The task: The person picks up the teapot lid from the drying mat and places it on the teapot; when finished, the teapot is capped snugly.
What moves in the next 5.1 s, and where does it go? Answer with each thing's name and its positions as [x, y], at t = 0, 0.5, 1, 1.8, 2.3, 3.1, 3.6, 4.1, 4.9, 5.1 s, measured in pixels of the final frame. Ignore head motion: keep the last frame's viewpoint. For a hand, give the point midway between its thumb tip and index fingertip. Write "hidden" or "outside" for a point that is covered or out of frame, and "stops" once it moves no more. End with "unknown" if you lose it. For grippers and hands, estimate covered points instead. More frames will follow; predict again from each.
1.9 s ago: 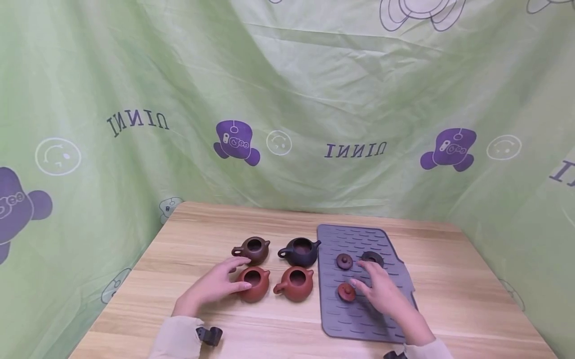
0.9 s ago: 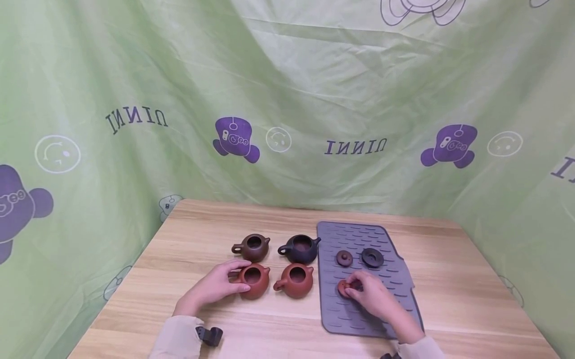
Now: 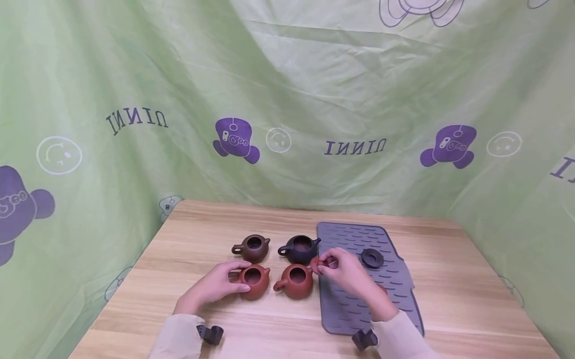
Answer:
red clay teapot lid: [318, 265] [285, 262] [262, 265] [250, 276] stops
left hand: [250, 279] [251, 279] [250, 279] [251, 278] [251, 278] [261, 264] [283, 269] [291, 276] stops
right hand: [320, 268] [286, 265] [262, 267] [249, 277] [249, 278] [300, 262] [339, 271] [367, 283] [379, 295] [379, 293]

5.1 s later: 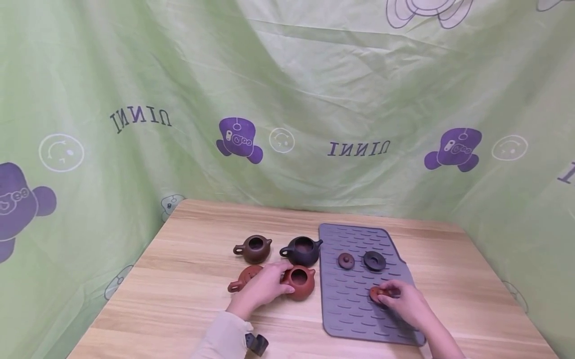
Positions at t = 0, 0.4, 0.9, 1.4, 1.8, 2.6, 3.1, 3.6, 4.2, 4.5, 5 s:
red clay teapot lid: [378, 294] [375, 291] [359, 280] [332, 271] [312, 270] [299, 277] stops
left hand: [295, 281] [295, 281] [295, 282] [295, 281] [295, 281] [294, 280] [294, 279] [261, 244] [249, 245] stops
right hand: [382, 296] [378, 292] [361, 282] [334, 274] [314, 272] [300, 277] [303, 274] [343, 256] [348, 259] [347, 262] [339, 252]

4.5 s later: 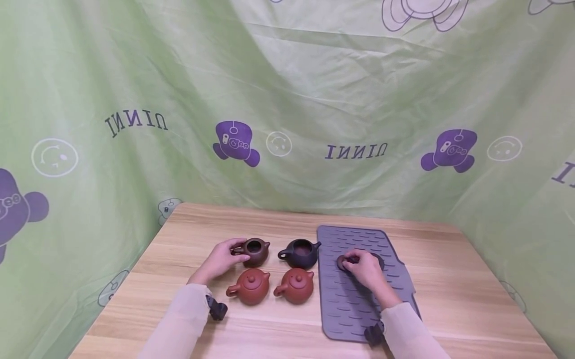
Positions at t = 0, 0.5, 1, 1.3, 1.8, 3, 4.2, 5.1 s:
brown clay teapot lid: [344, 262] [338, 255] [310, 240] [294, 238] [272, 239] [252, 246] hidden [254, 246]
left hand: [247, 250] [247, 251] [247, 251] [247, 251] [247, 251] [248, 250] [276, 241] [298, 253]
right hand: [346, 264] [337, 255] [310, 240] [293, 238] [271, 239] [252, 245] [311, 240] [375, 264]

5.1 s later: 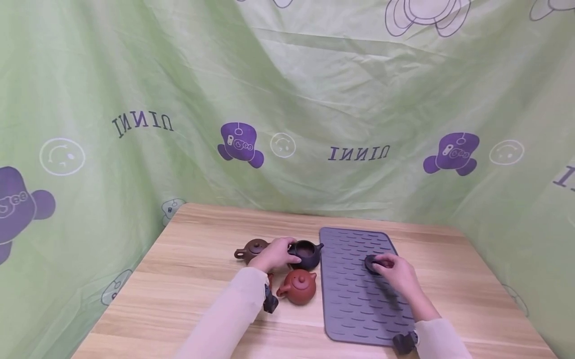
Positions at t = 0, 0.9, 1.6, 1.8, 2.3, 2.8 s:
black teapot lid: [374, 263] [374, 264] [361, 255] [351, 249] [321, 243] [307, 247]
right hand: [377, 266] [380, 265] [366, 255] [355, 251] [325, 244] [310, 246]

